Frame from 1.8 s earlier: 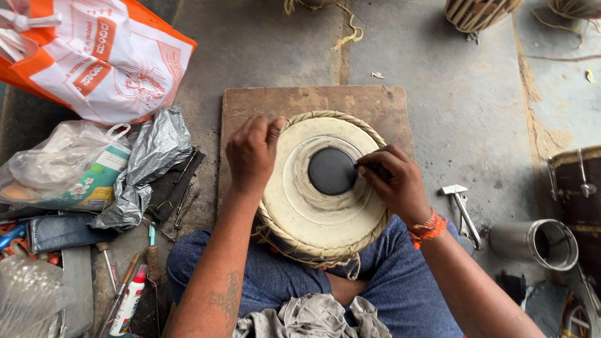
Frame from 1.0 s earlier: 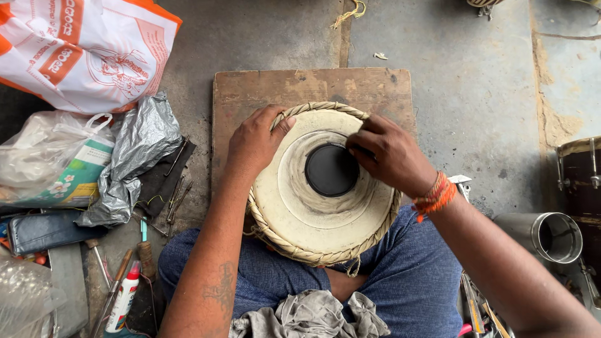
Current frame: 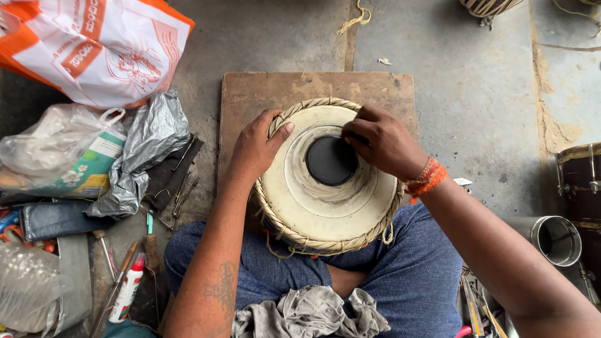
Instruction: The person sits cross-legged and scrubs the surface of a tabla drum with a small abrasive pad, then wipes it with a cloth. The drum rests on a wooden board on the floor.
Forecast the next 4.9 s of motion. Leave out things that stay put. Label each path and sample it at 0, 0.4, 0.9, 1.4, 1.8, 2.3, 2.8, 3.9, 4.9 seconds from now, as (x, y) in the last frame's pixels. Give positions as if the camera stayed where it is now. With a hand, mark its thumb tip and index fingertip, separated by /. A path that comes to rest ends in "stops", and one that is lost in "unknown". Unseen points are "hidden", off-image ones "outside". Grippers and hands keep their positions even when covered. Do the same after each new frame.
small dark abrasive pad: (353, 140) (348, 209) (360, 138) (339, 147) (351, 198) (340, 137) (327, 154) (357, 150) (359, 151)
left hand: (292, 125)/(279, 114) (285, 123)/(272, 115) (284, 125)/(275, 109) (286, 132)/(275, 118) (285, 123)/(270, 114) (286, 131)/(270, 109) (290, 143)/(274, 120) (287, 127)/(273, 104) (279, 120)/(274, 105)
right hand: (349, 141)/(346, 131) (345, 210)/(345, 201) (350, 141)/(350, 132) (334, 153)/(330, 143) (345, 197)/(345, 188) (333, 142)/(333, 133) (326, 159)/(321, 151) (347, 153)/(349, 144) (350, 153)/(350, 145)

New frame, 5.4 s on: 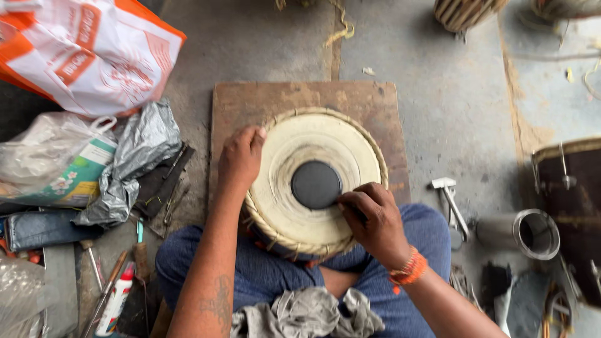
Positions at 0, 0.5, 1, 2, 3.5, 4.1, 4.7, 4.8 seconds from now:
tabla drum with cream head and black centre: (316, 183) (314, 179) (314, 184) (285, 174) (316, 184) (316, 189) (314, 176) (312, 176)
small dark abrasive pad: (349, 206) (348, 153) (352, 179) hidden (360, 151) (347, 164) (357, 188) (365, 159)
left hand: (263, 131)/(258, 132) (268, 129)/(263, 120) (267, 132)/(261, 127) (225, 148)/(219, 147) (277, 128)/(270, 119) (274, 131)/(271, 127) (250, 133)/(244, 132) (246, 140)/(233, 147)
right hand: (342, 205)/(342, 197) (340, 156)/(340, 147) (349, 181)/(348, 171) (499, 220)/(507, 214) (355, 154)/(351, 144) (345, 167)/(339, 158) (354, 190)/(352, 182) (357, 161)/(359, 154)

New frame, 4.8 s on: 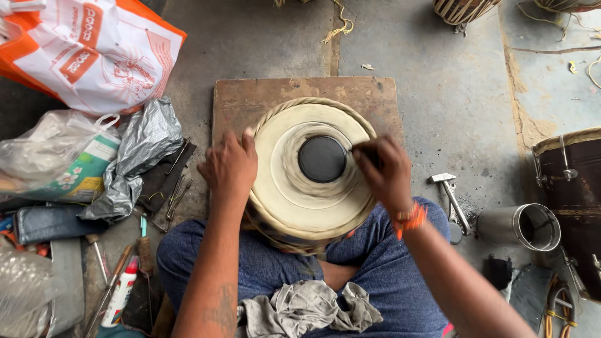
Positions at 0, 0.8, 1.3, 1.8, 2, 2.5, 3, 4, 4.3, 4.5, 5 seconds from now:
small dark abrasive pad: (364, 152) (351, 150) (363, 145) (338, 132) (355, 173) (363, 138) (353, 134) (335, 160) (343, 176) (347, 148) (318, 150)
left hand: (247, 136)/(235, 144) (277, 128)/(270, 114) (272, 127)/(248, 115) (277, 129)/(268, 113) (278, 131)/(269, 117) (329, 253)/(325, 216) (351, 320)/(363, 305) (273, 139)/(267, 117) (266, 131)/(259, 115) (267, 131)/(247, 108) (272, 135)/(264, 118)
right hand: (357, 154)/(358, 148) (348, 154)/(347, 146) (355, 147)/(356, 141) (332, 134)/(330, 126) (351, 175)/(351, 167) (358, 139)/(357, 131) (346, 139)/(342, 130) (332, 167)/(328, 157) (338, 182)/(336, 172) (339, 151)/(337, 143) (314, 154)/(310, 144)

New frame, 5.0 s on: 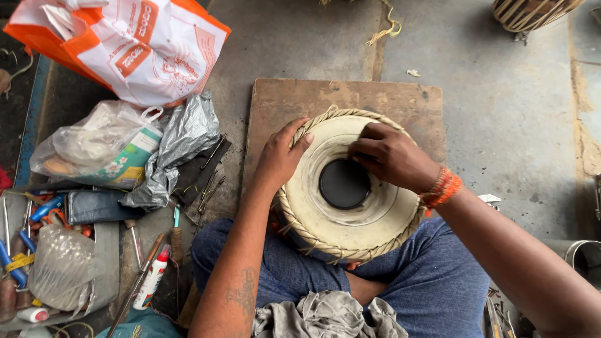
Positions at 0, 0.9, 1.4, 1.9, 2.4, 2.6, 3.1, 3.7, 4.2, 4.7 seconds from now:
small dark abrasive pad: (359, 157) (372, 152) (381, 183) (367, 161) (394, 179) (395, 157) (374, 168) (404, 182) (384, 153) (397, 215)
left hand: (312, 136)/(304, 118) (311, 129)/(308, 111) (307, 132)/(304, 120) (303, 131)/(301, 118) (303, 127)/(298, 116) (317, 120)/(315, 103) (316, 127)/(314, 117) (308, 120)/(304, 108) (324, 134)/(315, 114) (319, 132)/(304, 127)
right hand: (355, 161)/(350, 150) (363, 156)/(361, 148) (377, 191)/(376, 180) (362, 163)/(359, 154) (387, 180)/(387, 172) (387, 159)/(386, 149) (369, 171)/(364, 161) (395, 182)/(396, 175) (380, 157)/(377, 148) (389, 214)/(390, 205)

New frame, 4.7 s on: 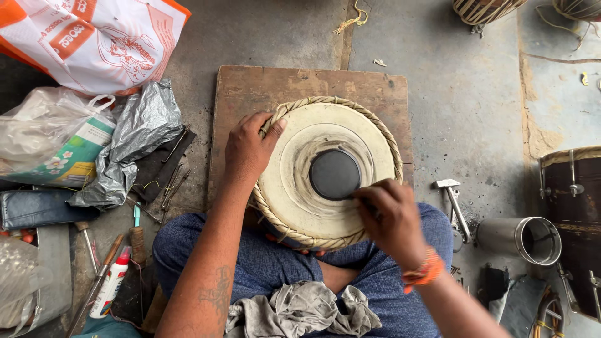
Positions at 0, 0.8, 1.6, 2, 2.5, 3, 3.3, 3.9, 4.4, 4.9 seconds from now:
tabla drum with cream head and black centre: (327, 172) (321, 177) (318, 167) (324, 175) (325, 181) (320, 179) stops
small dark abrasive pad: (364, 202) (360, 143) (370, 160) (359, 130) (349, 143) (371, 156) (346, 134) (353, 151) (337, 133) (361, 160)
left hand: (286, 121)/(271, 116) (286, 124)/(272, 111) (273, 127)/(254, 126) (295, 116)/(283, 101) (293, 128)/(282, 114) (288, 127)/(266, 112) (298, 125)/(287, 106) (299, 130)/(287, 111) (296, 126)/(282, 105) (297, 130)/(283, 111)
right hand: (357, 202)/(357, 193) (353, 144)/(351, 135) (361, 159)/(363, 154) (351, 132)/(351, 124) (346, 148)/(343, 136) (363, 158)/(363, 149) (339, 137)/(336, 129) (349, 155)/(345, 145) (333, 138)/(330, 130) (354, 164)/(353, 154)

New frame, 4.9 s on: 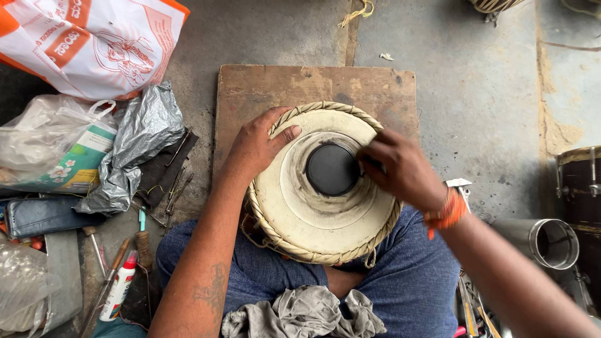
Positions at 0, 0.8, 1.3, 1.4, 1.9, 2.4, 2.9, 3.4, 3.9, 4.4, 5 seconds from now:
tabla drum with cream head and black centre: (325, 182) (327, 180) (326, 182) (323, 180) (322, 167) (326, 179) (329, 176) (322, 171) (327, 178) (323, 166) (323, 177)
small dark abrasive pad: (366, 160) (336, 133) (360, 152) (366, 168) (371, 148) (330, 137) (355, 196) (352, 141) (345, 158) (371, 157) (346, 159)
left hand: (300, 129)/(286, 110) (301, 121)/(289, 107) (301, 122)/(286, 110) (300, 120)/(285, 107) (280, 114)/(249, 104) (292, 128)/(279, 103) (296, 126)/(284, 105) (292, 117)/(281, 98) (295, 125)/(279, 110) (282, 117)/(259, 112) (288, 127)/(274, 111)
right hand: (360, 163)/(359, 154) (332, 137)/(327, 128) (356, 156)/(354, 145) (362, 172)/(363, 163) (366, 148)/(365, 139) (324, 143)/(321, 133) (348, 201)/(349, 192) (346, 143)/(344, 134) (342, 163)/(339, 152) (361, 156)/(362, 148) (344, 165)/(341, 154)

